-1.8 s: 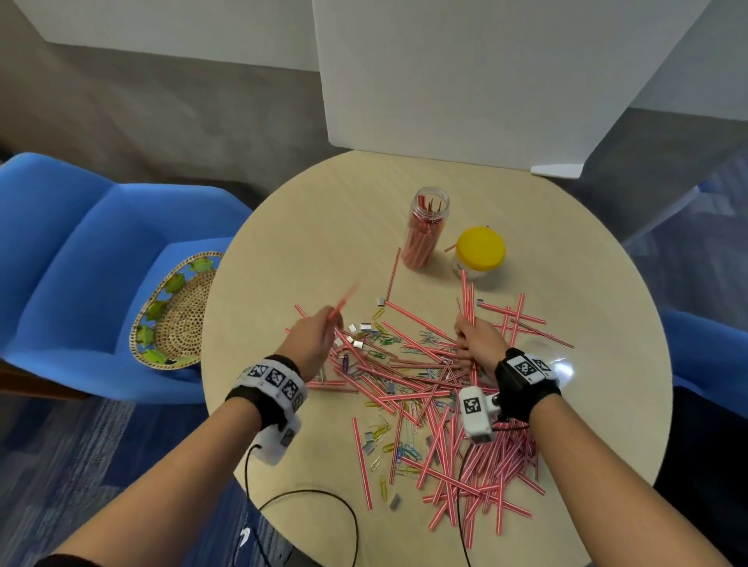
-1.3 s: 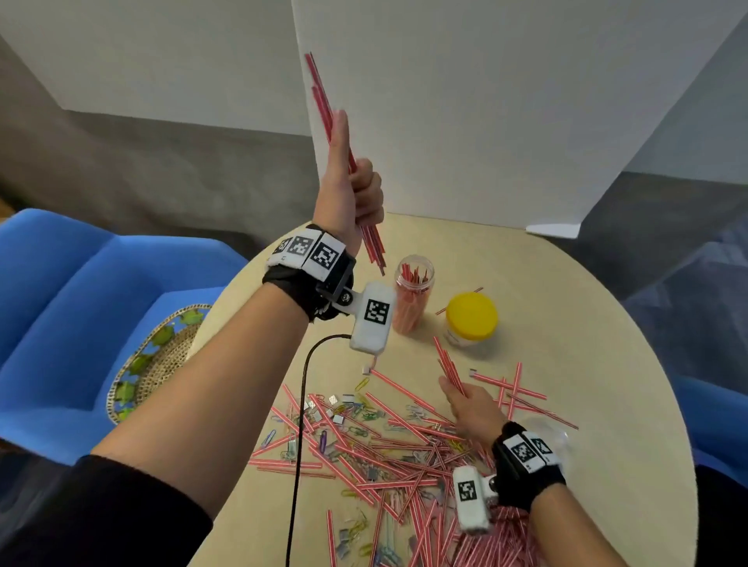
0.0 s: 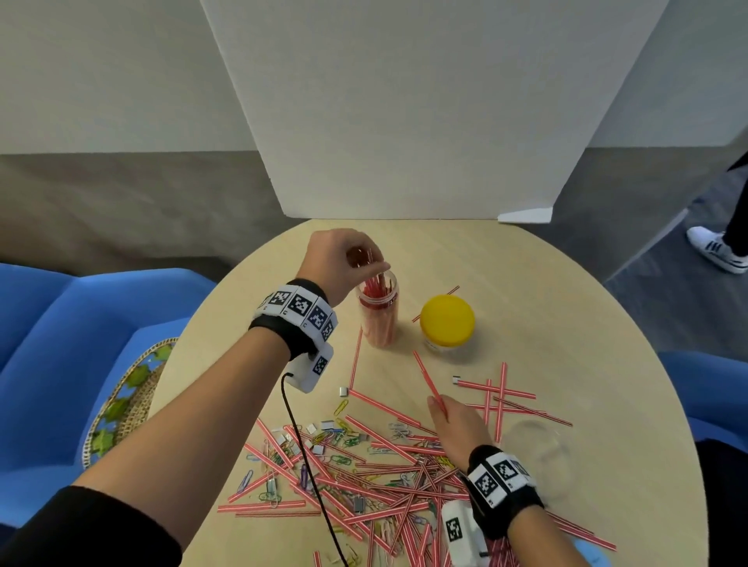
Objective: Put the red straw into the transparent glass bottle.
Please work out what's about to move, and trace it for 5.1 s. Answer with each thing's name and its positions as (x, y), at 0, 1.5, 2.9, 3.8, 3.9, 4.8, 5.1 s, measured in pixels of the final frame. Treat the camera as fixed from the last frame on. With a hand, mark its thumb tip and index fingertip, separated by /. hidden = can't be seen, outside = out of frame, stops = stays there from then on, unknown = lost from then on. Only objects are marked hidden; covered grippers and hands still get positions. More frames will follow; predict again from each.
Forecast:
bunch of red straws: (434, 388) (378, 233) (364, 295) hidden hidden hidden hidden
single red straw: (355, 359) (355, 359) (355, 359) (355, 359) (355, 359) (344, 355) (338, 393)
single red straw: (437, 302) (437, 302) (437, 302) (437, 302) (437, 302) (441, 298) (504, 288)
left hand: (388, 264)/(379, 262) (315, 375)/(284, 341) (315, 375)/(281, 338) (335, 352)/(317, 347) (358, 355)/(338, 347) (335, 370)/(337, 361) (329, 395)/(335, 396)
right hand: (428, 396)/(429, 413) (348, 232)/(360, 243) (371, 267)/(355, 274) (357, 289)/(362, 290) (382, 260)/(385, 268) (467, 308)/(464, 306) (507, 308)/(505, 315)

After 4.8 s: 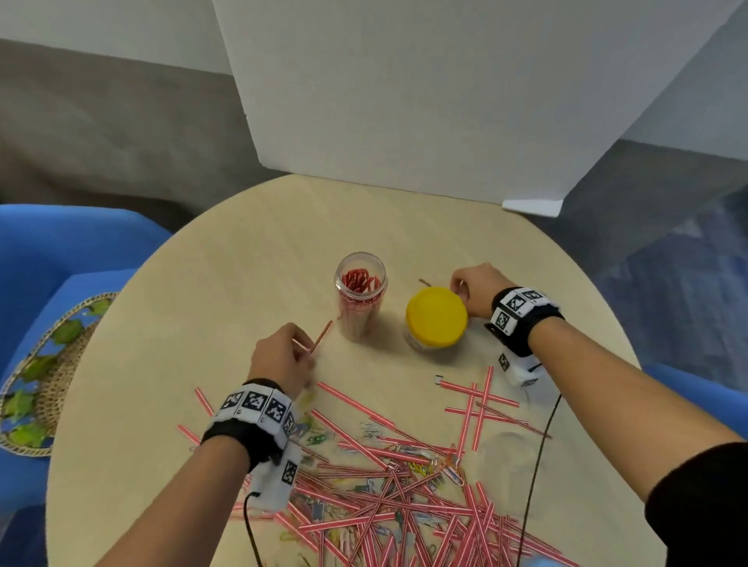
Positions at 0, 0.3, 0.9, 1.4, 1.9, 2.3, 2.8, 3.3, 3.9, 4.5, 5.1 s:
single red straw: (317, 341) (305, 387) (349, 404) (385, 418) hidden hidden hidden hidden hidden hidden hidden
single red straw: (430, 285) (502, 285) (478, 382) (486, 387) hidden hidden hidden hidden hidden hidden hidden
bunch of red straws: hidden hidden hidden hidden (556, 409) (511, 432) (469, 442) (465, 426) (457, 560) (476, 515) (467, 518)
bunch of red straws: hidden hidden hidden hidden hidden hidden (434, 393) (378, 411) hidden hidden (351, 447)
left hand: (305, 358)/(308, 348) (295, 386)/(302, 388) (368, 459)/(373, 419) (382, 437)/(382, 414) (492, 412)/(446, 419) (442, 409)/(435, 409) (447, 415)/(429, 425) (371, 429)/(383, 416) outside/(361, 554) (392, 534)/(367, 536) (358, 453)/(329, 475)
right hand: (460, 302)/(456, 298) (504, 308)/(500, 315) (470, 420)/(486, 414) (470, 409)/(470, 404) (552, 395)/(537, 394) (483, 454)/(492, 448) (452, 462)/(455, 472) (475, 452)/(471, 451) outside (463, 516)/(470, 519) (462, 490)/(456, 487)

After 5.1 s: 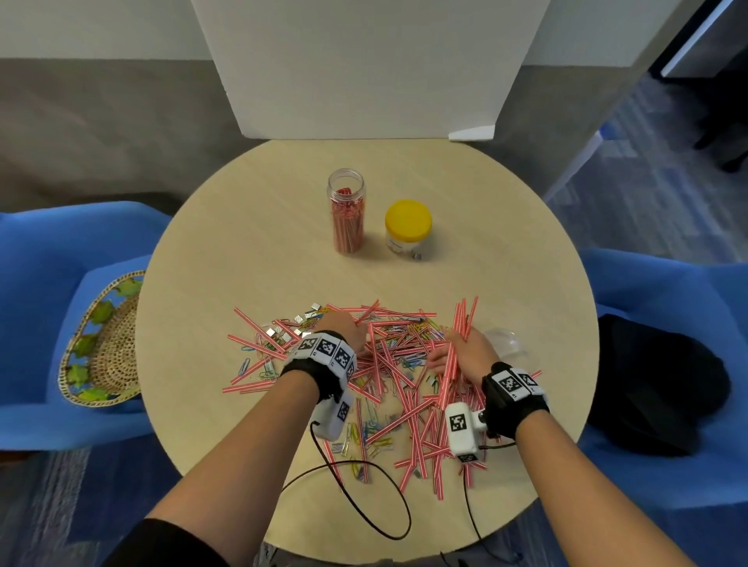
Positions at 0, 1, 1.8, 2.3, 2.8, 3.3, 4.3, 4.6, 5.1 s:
bunch of red straws: (453, 348) (504, 348) (488, 330) (438, 315) (418, 298) (403, 263) (439, 255) (434, 231) (431, 212)
bunch of red straws: (362, 318) (434, 376) (410, 339) (379, 323) (374, 330) (371, 294) (336, 129) (345, 175) (343, 174)
left hand: (368, 320)/(350, 342) (439, 393)/(433, 393) (412, 348)/(400, 358) (384, 330)/(389, 347) (381, 335)/(377, 349) (388, 295)/(373, 315) (355, 102)/(351, 143) (344, 113)/(342, 147) (361, 152)/(335, 152)
right hand: (447, 329)/(443, 333) (489, 328)/(490, 344) (471, 311)/(478, 326) (418, 292)/(411, 312) (390, 298)/(389, 308) (377, 269)/(377, 270) (422, 226)/(409, 247) (426, 197)/(422, 227) (429, 172)/(419, 209)

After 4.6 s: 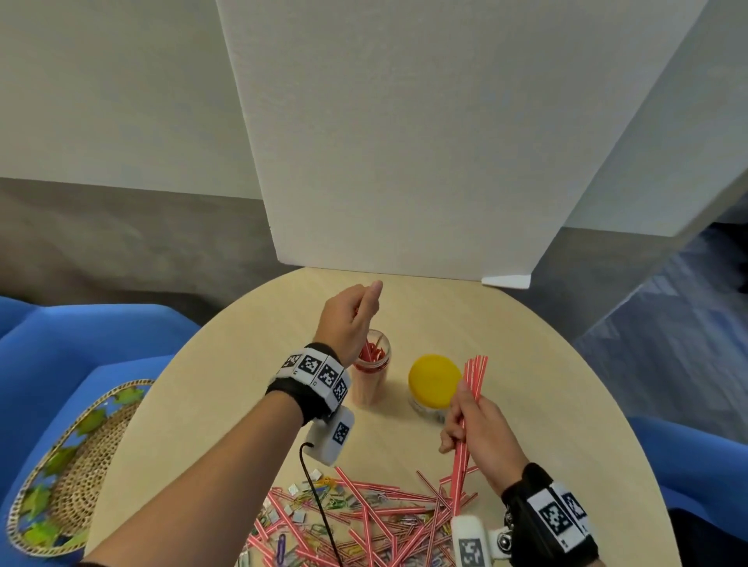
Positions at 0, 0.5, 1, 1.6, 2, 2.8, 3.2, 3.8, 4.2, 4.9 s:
bunch of red straws: (466, 427) (464, 410) (427, 298) (387, 325) (391, 328) (371, 353) (367, 366) hidden hidden hidden
bunch of red straws: (369, 347) (368, 341) (371, 343) (358, 333) (360, 330) hidden hidden hidden hidden hidden
left hand: (376, 284)/(371, 316) (390, 320)/(363, 318) (356, 321)/(352, 309) (356, 317)/(358, 301) (360, 314)/(356, 301) (302, 434)/(283, 394) (297, 439)/(278, 402) (337, 503)/(355, 468) outside outside
right hand: (458, 380)/(452, 416) (465, 363)/(450, 397) (421, 278)/(415, 293) (377, 312)/(378, 322) (380, 318)/(382, 320) (374, 332)/(368, 330) (372, 339)/(366, 340) (467, 563)/(479, 549) outside outside

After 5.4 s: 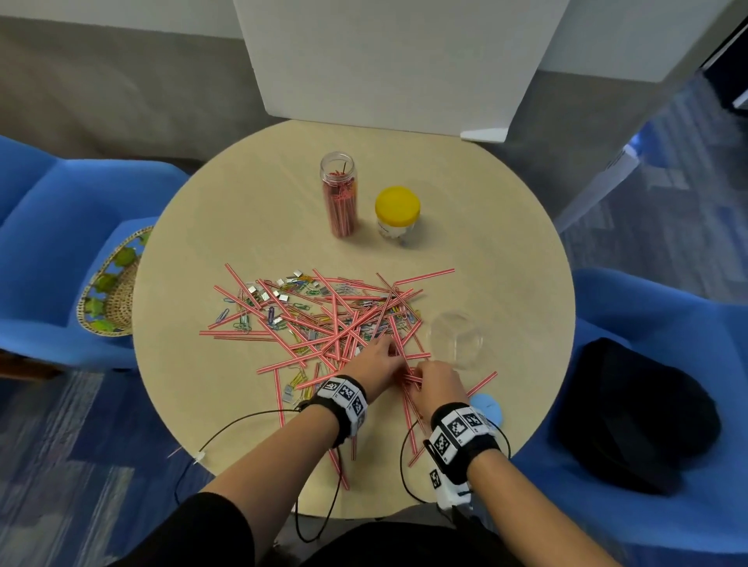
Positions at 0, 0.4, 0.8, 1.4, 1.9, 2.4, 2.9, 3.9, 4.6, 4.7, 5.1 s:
bunch of red straws: (413, 386) (409, 385) (410, 366) (415, 359) (449, 347) (449, 357) (477, 350) (445, 401) (441, 392) (440, 392) (420, 382)
left hand: (399, 374)/(402, 363) (391, 365)/(402, 357) (381, 350)/(385, 341) (365, 325)/(364, 330) (384, 353)/(387, 337) (401, 365)/(396, 368) (379, 356)/(389, 342) (372, 386)/(361, 391) (365, 335)/(359, 343) (363, 323)/(356, 333) (334, 327)/(337, 343)
right hand: (414, 379)/(415, 378) (401, 394)/(405, 367) (401, 387)/(407, 381) (404, 365)/(408, 370) (442, 338)/(439, 343) (446, 361)/(435, 374) (460, 338)/(455, 361) (447, 436)/(458, 430) (443, 425)/(448, 426) (443, 415)/(448, 427) (418, 401)/(417, 418)

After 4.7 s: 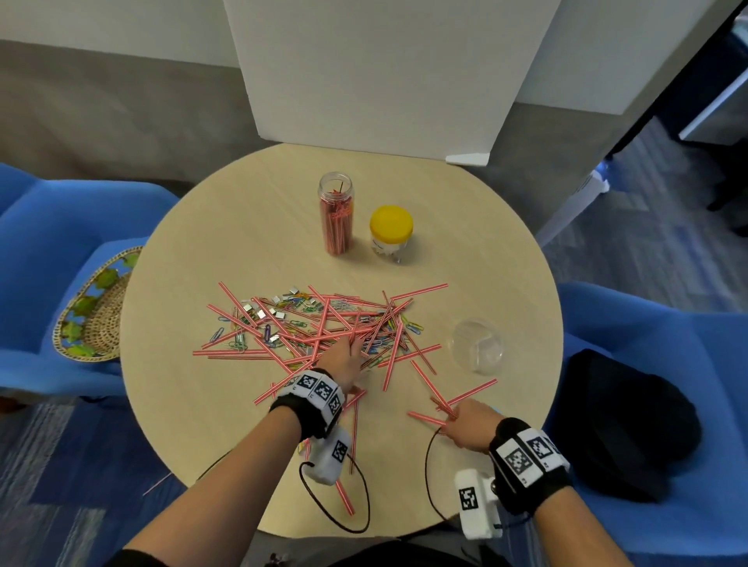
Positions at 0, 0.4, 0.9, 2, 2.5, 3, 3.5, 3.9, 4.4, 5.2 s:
bunch of red straws: (442, 403) (424, 393) (419, 382) hidden (331, 335) (390, 294) (409, 297) (407, 253) (406, 206) (412, 180)
bunch of red straws: hidden hidden hidden hidden (284, 342) (320, 320) (320, 319) (298, 263) (276, 246) (313, 121)
left hand: (363, 337)/(355, 348) (334, 342)/(337, 358) (272, 419)/(258, 424) (281, 390)/(277, 397) (294, 351)/(287, 325) (333, 349)/(316, 315) (321, 320)/(313, 319) (304, 265)/(300, 268) (288, 258)/(282, 252) (322, 122)/(323, 107)
right hand: (446, 427)/(451, 439) (423, 413)/(422, 430) (428, 386)/(425, 406) (348, 367)/(332, 364) (347, 344)/(335, 349) (378, 288)/(374, 302) (400, 292)/(395, 308) (393, 234)/(396, 255) (390, 186)/(393, 207) (396, 155)/(404, 179)

